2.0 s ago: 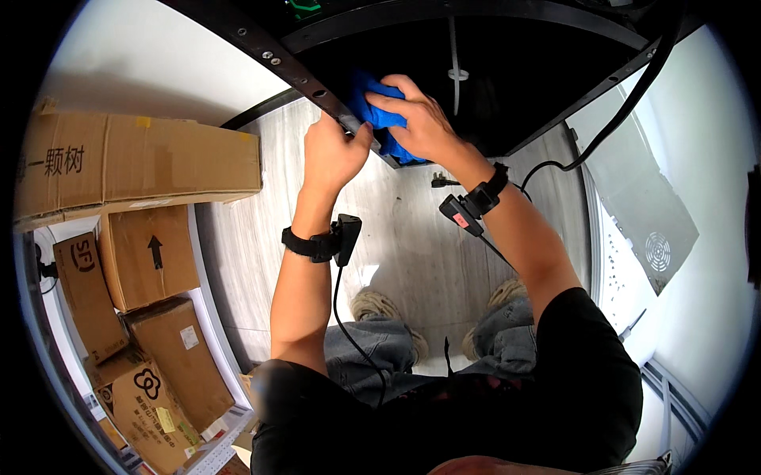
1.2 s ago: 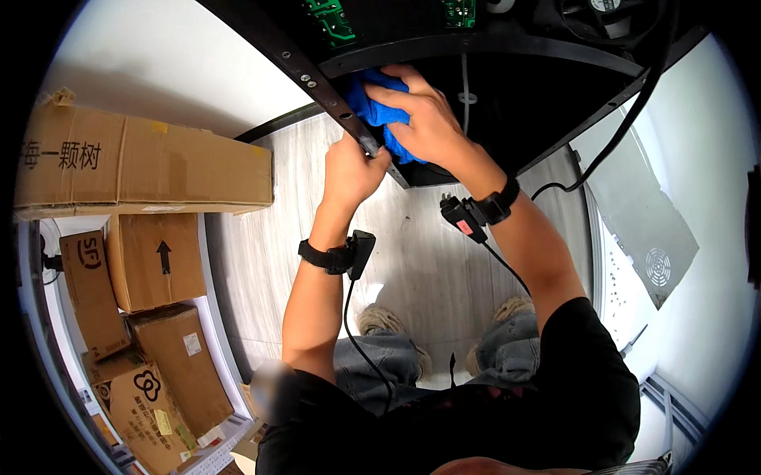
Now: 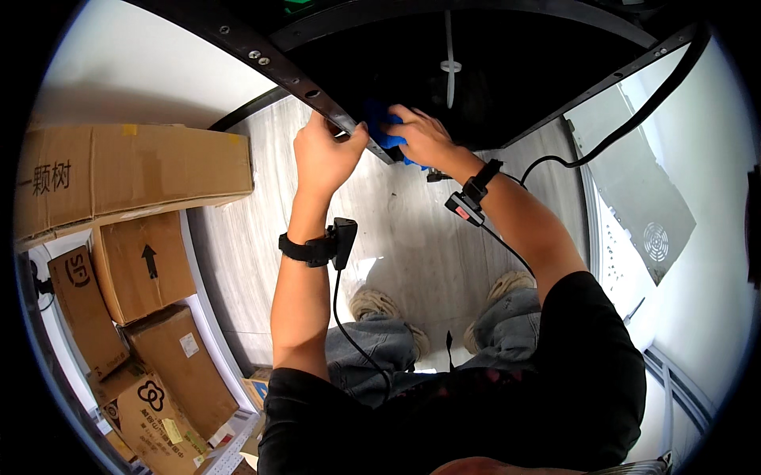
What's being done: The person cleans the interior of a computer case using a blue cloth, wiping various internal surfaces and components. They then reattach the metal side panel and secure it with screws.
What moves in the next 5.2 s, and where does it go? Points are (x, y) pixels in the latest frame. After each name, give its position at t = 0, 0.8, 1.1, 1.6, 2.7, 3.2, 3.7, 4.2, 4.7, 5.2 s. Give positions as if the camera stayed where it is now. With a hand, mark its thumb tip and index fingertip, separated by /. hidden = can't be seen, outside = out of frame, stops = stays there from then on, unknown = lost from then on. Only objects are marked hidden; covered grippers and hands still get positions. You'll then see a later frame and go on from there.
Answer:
blue cloth: (386, 131) (410, 158) (427, 150) (471, 144) (464, 133) (450, 113) (425, 119) (432, 109) (431, 104) (431, 117)
left hand: (365, 125)/(348, 113) (386, 173)/(374, 135) (392, 178)/(381, 160) (398, 185)/(397, 156) (398, 188)/(398, 162) (392, 191)/(397, 160) (406, 176)/(407, 150) (406, 175)/(409, 158) (407, 178)/(410, 163) (404, 174)/(405, 164)
right hand: (406, 140)/(383, 130) (410, 155)/(398, 151) (427, 160)/(416, 148) (464, 156)/(459, 138) (461, 146)/(452, 131) (450, 126)/(438, 107) (418, 147)/(403, 123) (426, 133)/(416, 106) (428, 128)/(417, 107) (442, 136)/(424, 117)

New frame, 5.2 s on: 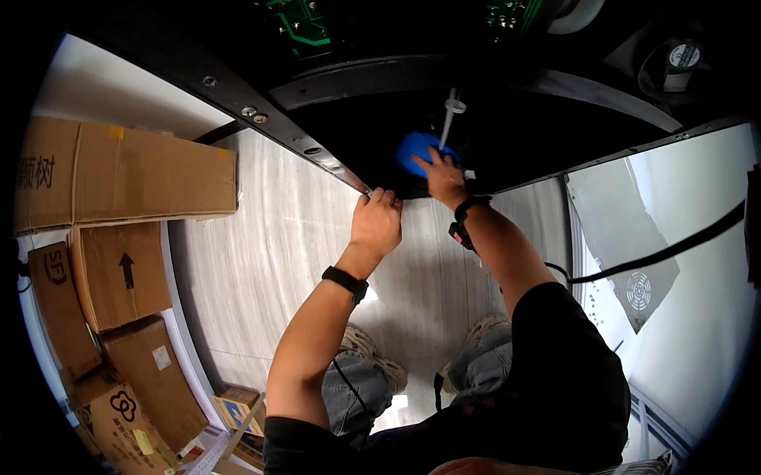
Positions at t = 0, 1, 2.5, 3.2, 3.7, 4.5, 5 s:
blue cloth: (423, 154) (451, 135) (435, 205) (431, 225) (436, 237) (578, 177) (539, 196)
left hand: (392, 216)/(394, 205) (391, 222)/(393, 208) (418, 209)/(407, 183) (405, 206)/(421, 205) (425, 204)/(439, 217) (585, 149)/(578, 150) (548, 162)/(543, 157)
right hand: (433, 175)/(416, 154) (449, 157)/(443, 131) (448, 224)/(435, 174) (437, 244)/(439, 195) (442, 260)/(437, 218) (571, 194)/(586, 168) (544, 201)/(527, 186)

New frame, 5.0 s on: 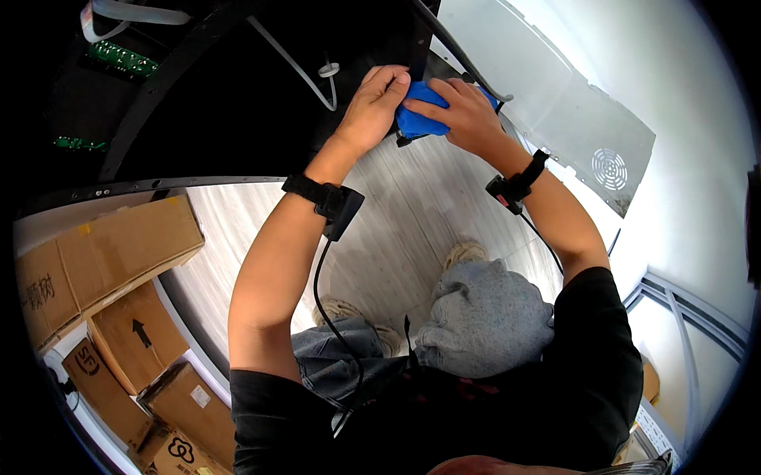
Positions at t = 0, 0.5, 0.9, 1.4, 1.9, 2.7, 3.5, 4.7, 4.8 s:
blue cloth: (428, 109) (420, 132) (422, 125) (410, 89) (370, 55) (394, 47) (391, 63) (392, 70) (392, 71)
left hand: (403, 73)/(409, 71) (393, 77)/(411, 81) (387, 77)/(407, 79) (387, 79)/(384, 57) (380, 52)/(352, 19) (383, 41)/(380, 8) (386, 27)/outside (390, 74)/(398, 46) (389, 76)/(398, 49)
right hand: (441, 112)/(404, 106) (428, 133)/(404, 129) (439, 130)/(408, 111) (425, 112)/(418, 55) (438, 53)/(466, 12) (424, 35)/(441, 32) (428, 35)/(447, 38) (435, 35)/(457, 42) (435, 35)/(457, 42)

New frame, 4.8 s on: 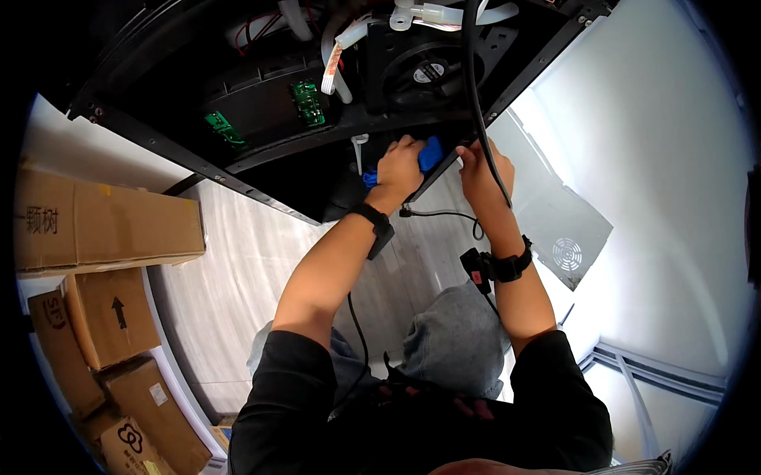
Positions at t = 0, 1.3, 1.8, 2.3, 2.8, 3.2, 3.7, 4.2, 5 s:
blue cloth: (417, 159) (324, 228) (273, 209) (276, 210) (283, 210) (287, 209) (322, 169) (335, 160) (423, 150)
left hand: (414, 163)/(426, 143) (319, 200)/(311, 188) (225, 192)/(252, 171) (224, 191)/(257, 177) (233, 188)/(258, 175) (242, 187)/(250, 177) (287, 188)/(275, 137) (296, 182)/(275, 138) (309, 163)/(279, 140)
right hand: (459, 147)/(472, 155) (321, 250)/(316, 177) (296, 223)/(249, 204) (299, 228)/(254, 208) (304, 226)/(267, 203) (309, 226)/(271, 200) (333, 192)/(331, 150) (342, 184)/(342, 144) (422, 162)/(456, 125)

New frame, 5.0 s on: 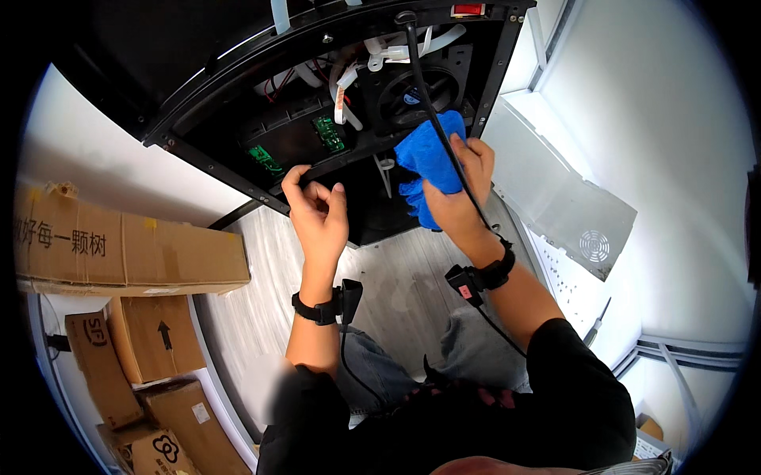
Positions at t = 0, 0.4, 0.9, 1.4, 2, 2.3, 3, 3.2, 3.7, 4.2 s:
blue cloth: (430, 160) (424, 164) (430, 155) (436, 153) (415, 164) (410, 165) (400, 173) (381, 176) (374, 176) (374, 179)
left hand: (337, 184)/(310, 167) (335, 184)/(308, 167) (393, 177)/(369, 126) (390, 176)/(373, 126) (384, 179)/(374, 127) (380, 182)/(376, 124) (374, 187)/(367, 135) (333, 198)/(316, 154) (339, 209)/(317, 161) (343, 205)/(315, 160)
right hand: (433, 171)/(454, 134) (428, 170)/(443, 134) (428, 164)/(452, 122) (442, 165)/(454, 117) (416, 182)/(431, 138) (419, 185)/(428, 140) (408, 189)/(410, 151) (393, 190)/(391, 157) (387, 190)/(382, 159) (388, 193)/(384, 160)

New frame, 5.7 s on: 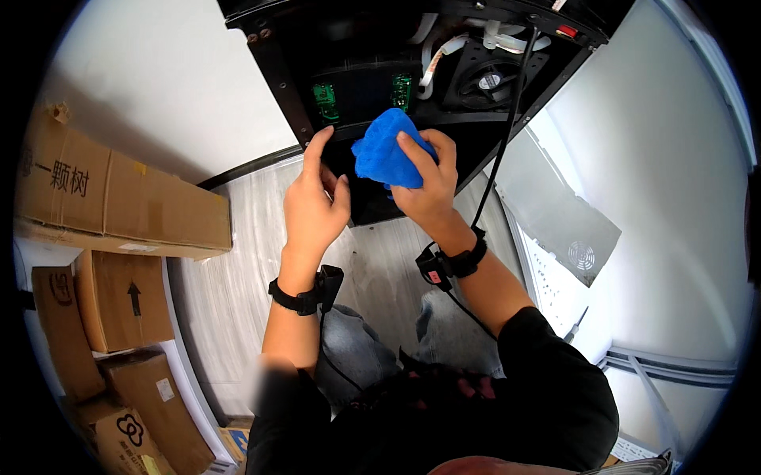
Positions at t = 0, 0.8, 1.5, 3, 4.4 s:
blue cloth: (390, 150) (461, 148) (427, 144) (447, 146) (353, 160)
left hand: (338, 181)/(327, 129) (349, 174)/(322, 127) (345, 176)/(319, 128) (416, 164)/(409, 115) (343, 169)/(298, 123)
right hand: (400, 167)/(398, 135) (458, 157)/(485, 126) (429, 164)/(444, 128) (441, 164)/(463, 130) (369, 182)/(352, 133)

